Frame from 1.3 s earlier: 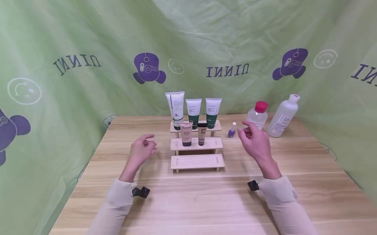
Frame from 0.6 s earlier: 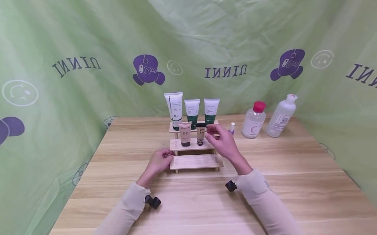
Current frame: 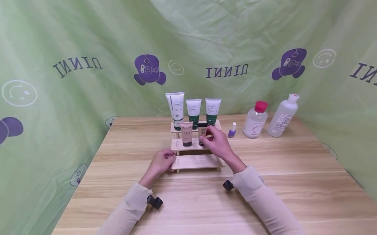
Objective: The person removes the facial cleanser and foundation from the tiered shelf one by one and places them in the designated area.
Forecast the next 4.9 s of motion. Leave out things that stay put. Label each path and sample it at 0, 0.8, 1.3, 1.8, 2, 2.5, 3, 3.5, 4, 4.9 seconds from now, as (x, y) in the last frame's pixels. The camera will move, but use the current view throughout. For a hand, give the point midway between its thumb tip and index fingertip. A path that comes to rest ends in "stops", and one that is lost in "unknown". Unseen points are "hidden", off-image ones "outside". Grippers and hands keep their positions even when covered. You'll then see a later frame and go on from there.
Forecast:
slim beige foundation tube with black cap: (202, 134) (210, 134) (230, 139) (240, 153) (238, 155) (234, 157) stops
right hand: (201, 135) (210, 136) (230, 142) (241, 152) (239, 154) (235, 157) (235, 157) (237, 160) (229, 138) (185, 136)

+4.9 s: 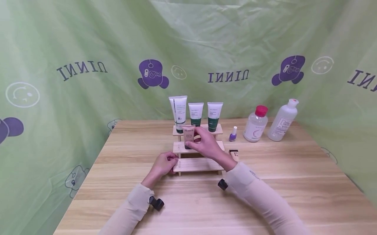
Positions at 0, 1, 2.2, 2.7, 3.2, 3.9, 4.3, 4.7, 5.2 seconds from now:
pink BB cream tube with black cap: (189, 137) (199, 138) (248, 154) (249, 159) (249, 161) stops
right hand: (187, 138) (197, 140) (249, 156) (251, 161) (250, 162) (253, 164) (245, 143) (229, 124) (217, 119)

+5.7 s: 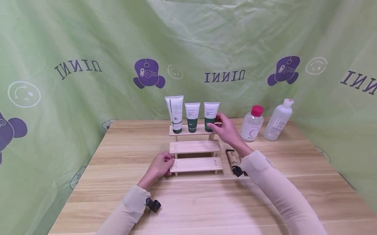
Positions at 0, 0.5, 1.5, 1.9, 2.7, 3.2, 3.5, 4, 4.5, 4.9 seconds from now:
white and green facial cleanser tube: (210, 116) (211, 117) (235, 131) (249, 136) (263, 150) (260, 158) (261, 159) (259, 162) stops
right hand: (210, 120) (210, 121) (235, 137) (249, 140) (264, 154) (263, 160) stops

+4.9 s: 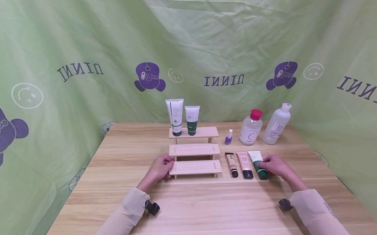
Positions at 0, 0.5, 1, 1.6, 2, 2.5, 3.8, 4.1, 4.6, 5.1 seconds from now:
white and green facial cleanser tube: (192, 120) (192, 120) (192, 120) (192, 120) (192, 120) (192, 120) (221, 131) (244, 136) (268, 143) (273, 154)
right hand: (262, 166) (266, 144) (237, 122) (200, 121) (192, 122) (190, 122) (219, 134) (243, 140) (268, 146) (274, 157)

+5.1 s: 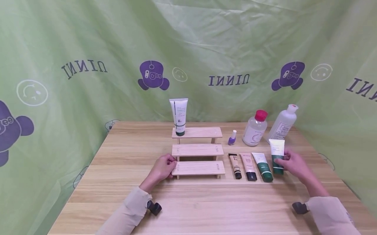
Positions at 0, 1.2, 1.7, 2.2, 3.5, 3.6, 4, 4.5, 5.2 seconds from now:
white and green facial cleanser tube: (277, 156) (275, 165) stops
right hand: (278, 159) (276, 167) (277, 168) (279, 168) (233, 132) (224, 131) (200, 124) (183, 124) (180, 124)

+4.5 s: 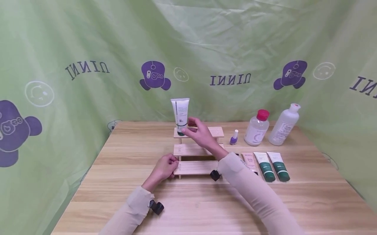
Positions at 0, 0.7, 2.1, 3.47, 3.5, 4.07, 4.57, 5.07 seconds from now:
large white cleanser tube with green cap: (181, 116) (181, 117) (233, 134) (295, 154) (294, 155) (293, 160) (292, 162) (293, 164)
right hand: (185, 124) (182, 124) (232, 143) (299, 162) (299, 162) (298, 166) stops

